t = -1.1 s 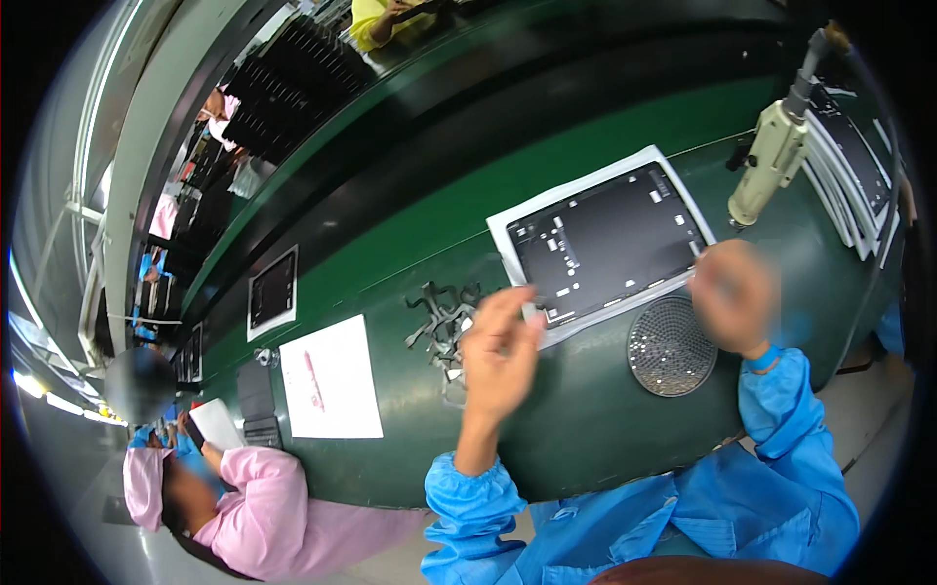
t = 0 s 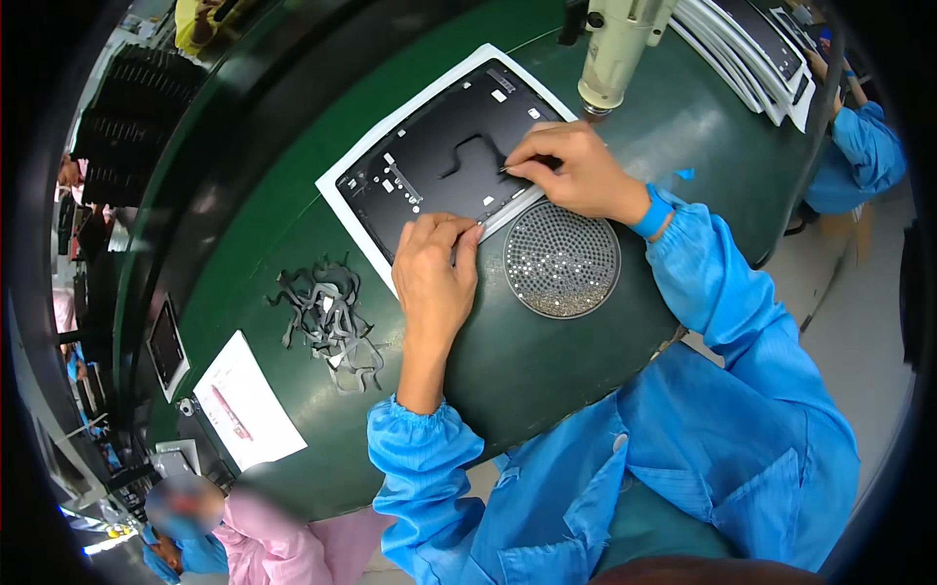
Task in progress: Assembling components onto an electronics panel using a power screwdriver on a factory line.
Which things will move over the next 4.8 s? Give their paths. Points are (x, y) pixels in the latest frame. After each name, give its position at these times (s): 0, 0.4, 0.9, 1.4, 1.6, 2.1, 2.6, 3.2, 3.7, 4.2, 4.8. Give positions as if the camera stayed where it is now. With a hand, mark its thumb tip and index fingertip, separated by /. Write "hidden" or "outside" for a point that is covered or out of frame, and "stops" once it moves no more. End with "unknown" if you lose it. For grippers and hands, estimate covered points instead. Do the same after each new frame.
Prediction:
black flat ribbon cable: (477, 137) (462, 172) (462, 172) (460, 174) (464, 174) (461, 169) (452, 180) (458, 173) (454, 178) (452, 179) (463, 173)
pale green power screwdriver: (621, 32) (621, 32) (621, 32) (621, 32) (621, 32) (620, 29) (564, 150) (553, 161) (535, 83) (526, 91) (608, 125)
left hand: (477, 230)/(472, 227) (482, 233)/(475, 223) (479, 233)/(482, 215) (469, 242)/(485, 218) (469, 243)/(486, 219) (471, 233)/(492, 208) (481, 245)/(487, 238) (479, 244)/(483, 226) (481, 239)/(501, 214) stops
right hand: (521, 169)/(515, 164) (511, 210)/(509, 206) (532, 206)/(509, 214) (531, 210)/(507, 214) (530, 207)/(514, 211) (577, 74)/(553, 15) (478, 243)/(466, 190) (478, 254)/(466, 204) (461, 170)/(452, 132) (461, 176)/(454, 141) (499, 216)/(492, 171)

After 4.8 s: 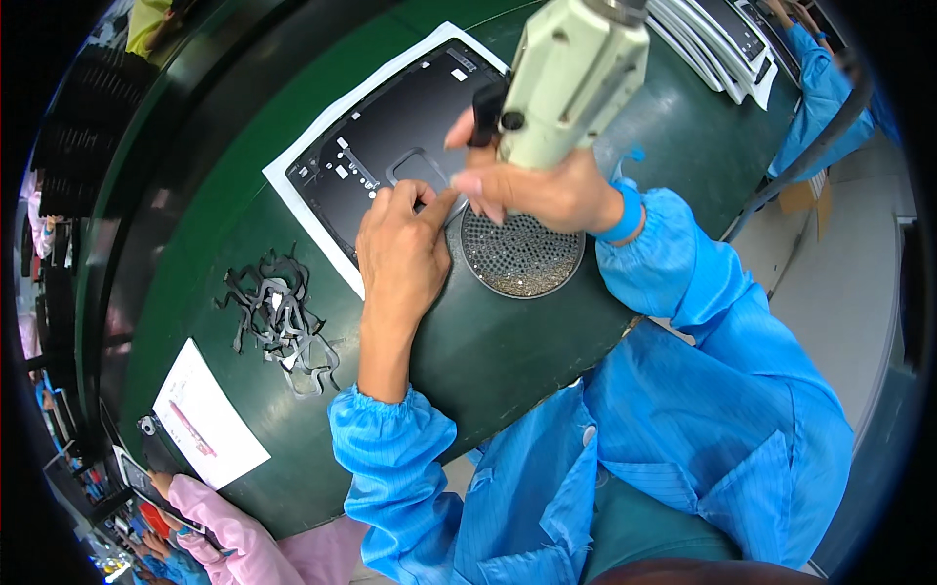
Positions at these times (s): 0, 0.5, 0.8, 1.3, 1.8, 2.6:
black flat ribbon cable: (416, 152) (412, 151) (412, 151) (392, 172) (391, 173) (399, 166)
pale green power screwdriver: (571, 85) (520, 119) (520, 125) (463, 64) (462, 65) (477, 90)
left hand: (432, 222)/(453, 197) (436, 223)/(449, 203) (435, 225)/(440, 201) stops
right hand: (456, 182)/(448, 136) (448, 216)/(433, 177) (448, 219)/(439, 186) (396, 154)/(386, 115) (391, 159)/(383, 119) (401, 179)/(403, 159)

